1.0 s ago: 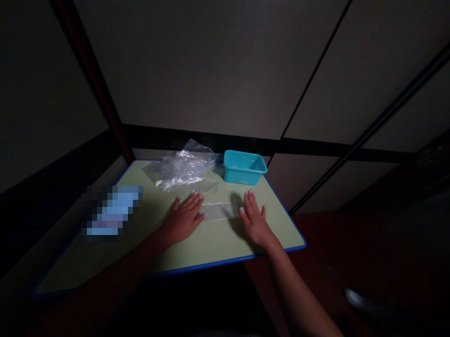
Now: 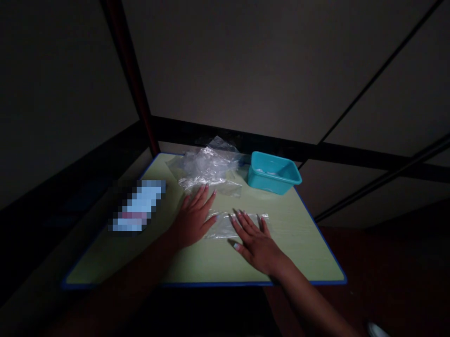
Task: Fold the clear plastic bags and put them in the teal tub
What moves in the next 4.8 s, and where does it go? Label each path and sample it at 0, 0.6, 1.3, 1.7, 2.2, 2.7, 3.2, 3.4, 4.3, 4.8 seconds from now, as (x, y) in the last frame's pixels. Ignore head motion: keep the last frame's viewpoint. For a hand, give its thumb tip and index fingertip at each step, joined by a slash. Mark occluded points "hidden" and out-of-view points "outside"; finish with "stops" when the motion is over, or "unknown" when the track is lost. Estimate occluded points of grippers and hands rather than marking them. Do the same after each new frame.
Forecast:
clear plastic bag: (225, 226) (218, 223) (220, 228) (219, 228) (219, 230) (220, 232) (217, 232) (217, 232) (223, 218) (221, 219)
left hand: (215, 217)/(218, 196) (206, 207)/(203, 202) (206, 217)/(206, 216) (205, 217)/(205, 219) (201, 221)/(203, 226) (204, 225)/(204, 228) (205, 227)/(199, 224) (202, 228)/(195, 226) (244, 249)/(237, 213) (219, 231)/(216, 211)
right hand: (236, 244)/(231, 219) (233, 230)/(225, 207) (220, 225)/(223, 211) (226, 220)/(224, 215) (231, 221)/(224, 220) (231, 226)/(224, 224) (230, 224)/(225, 225) (231, 228)/(224, 225) (225, 237)/(215, 221) (222, 236)/(216, 209)

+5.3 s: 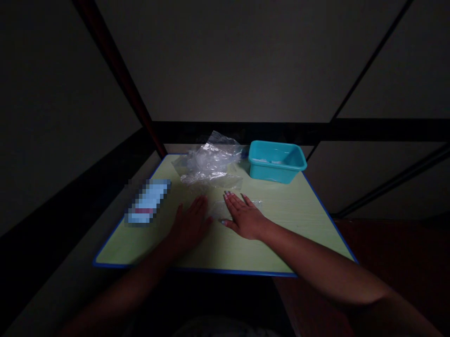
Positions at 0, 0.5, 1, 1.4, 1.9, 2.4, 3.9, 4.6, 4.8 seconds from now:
clear plastic bag: (221, 209) (219, 210) (218, 209) (219, 210) (217, 210) (224, 210) (234, 210) (228, 210) (228, 209)
left hand: (208, 217)/(209, 201) (214, 216)/(212, 199) (242, 219)/(233, 197) (217, 217)/(217, 199) (202, 212)/(201, 194) (222, 213)/(227, 196) (229, 216)/(230, 196) (213, 193)/(213, 199) (213, 194)/(211, 202)
right hand: (222, 222)/(224, 198) (223, 222)/(223, 200) (230, 224)/(222, 202) (222, 223)/(224, 199) (221, 224)/(224, 199) (220, 224)/(223, 198) (246, 217)/(243, 195) unknown

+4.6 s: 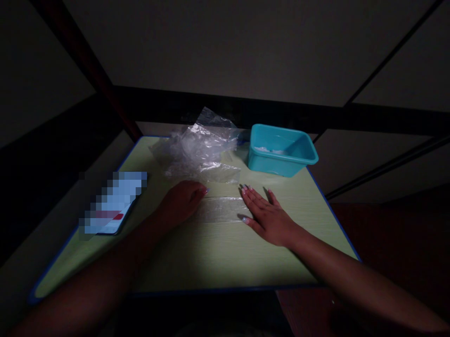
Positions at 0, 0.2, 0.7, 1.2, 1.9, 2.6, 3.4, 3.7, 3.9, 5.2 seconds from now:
clear plastic bag: (224, 210) (223, 209) (224, 210) (224, 209) (213, 210) (207, 212) (216, 213) (209, 212) stops
left hand: (206, 191)/(205, 196) (206, 192)/(202, 200) (207, 200)/(200, 204) (208, 200)/(203, 201) (203, 190)/(207, 187) (198, 221)/(197, 197) (218, 222)/(213, 196) (196, 220)/(193, 196) (182, 218)/(175, 195) (204, 222)/(197, 199)

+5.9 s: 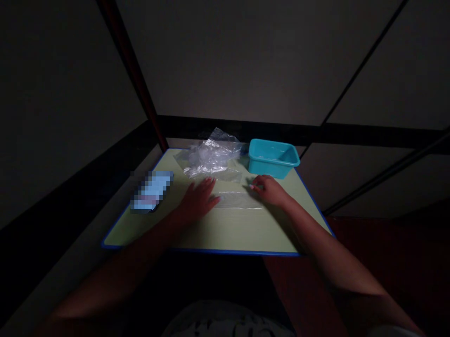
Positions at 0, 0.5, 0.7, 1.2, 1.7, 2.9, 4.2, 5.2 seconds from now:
clear plastic bag: (229, 200) (228, 203) (229, 203) (231, 202) (234, 204) (237, 202) stops
left hand: (217, 199)/(215, 182) (213, 211)/(216, 196) (217, 207)/(219, 190) (218, 216)/(226, 197) (221, 221)/(230, 202) (222, 225)/(232, 205) unknown
right hand: (249, 188)/(251, 185) (251, 198)/(254, 196) (251, 198)/(256, 196) (251, 198)/(254, 197) (257, 206)/(263, 206) (259, 195)/(265, 199) (265, 198)/(266, 195) (258, 193)/(261, 191)

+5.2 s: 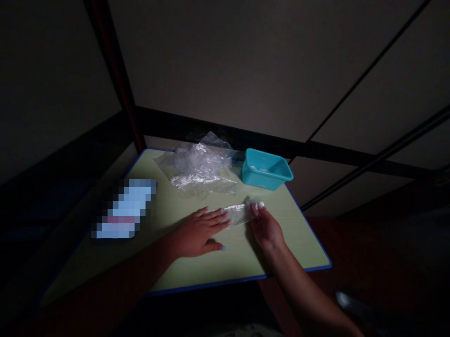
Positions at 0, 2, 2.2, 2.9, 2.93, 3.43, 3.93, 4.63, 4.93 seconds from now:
clear plastic bag: (235, 214) (231, 211) (232, 212) (231, 215) (230, 215) (224, 219) (223, 215) (232, 215) (219, 217)
left hand: (223, 249)/(232, 224) (224, 248)/(230, 225) (224, 247)/(230, 225) (216, 225)/(224, 209) (214, 221)/(221, 207) (211, 211)/(217, 208) (211, 210)/(216, 207) (212, 209)/(214, 215) (211, 205)/(216, 208)
right hand: (256, 207)/(258, 205) (238, 212)/(236, 199) (234, 212)/(232, 203) (242, 208)/(241, 201) (242, 208)/(242, 201) (249, 207)/(247, 200) (244, 210)/(244, 199) (254, 203)/(254, 192) (236, 223)/(222, 198)

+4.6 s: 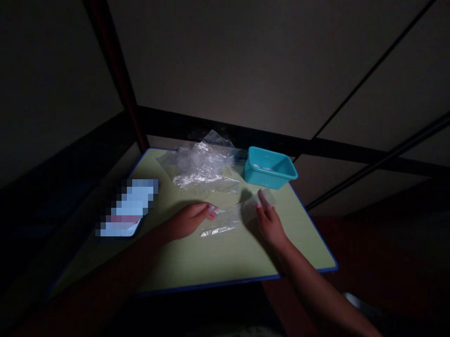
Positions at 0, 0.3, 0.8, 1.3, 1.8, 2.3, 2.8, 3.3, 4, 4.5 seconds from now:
clear plastic bag: (233, 215) (220, 217) (215, 221) (217, 222) (215, 220) (213, 215) (213, 214) (217, 217) stops
left hand: (212, 209)/(215, 215) (212, 205)/(217, 208) (212, 213)/(213, 202) (208, 215)/(213, 205) (205, 214)/(210, 207) (203, 206)/(209, 201) (204, 204)/(208, 201) (219, 223)/(221, 205) (218, 239)/(214, 215) (217, 230)/(213, 209)
right hand: (256, 203)/(256, 191) (237, 223)/(223, 198) (227, 229)/(212, 210) (230, 230)/(224, 204) (225, 236)/(219, 211) (223, 237)/(217, 213) (224, 235)/(219, 209) (219, 240)/(216, 214) stops

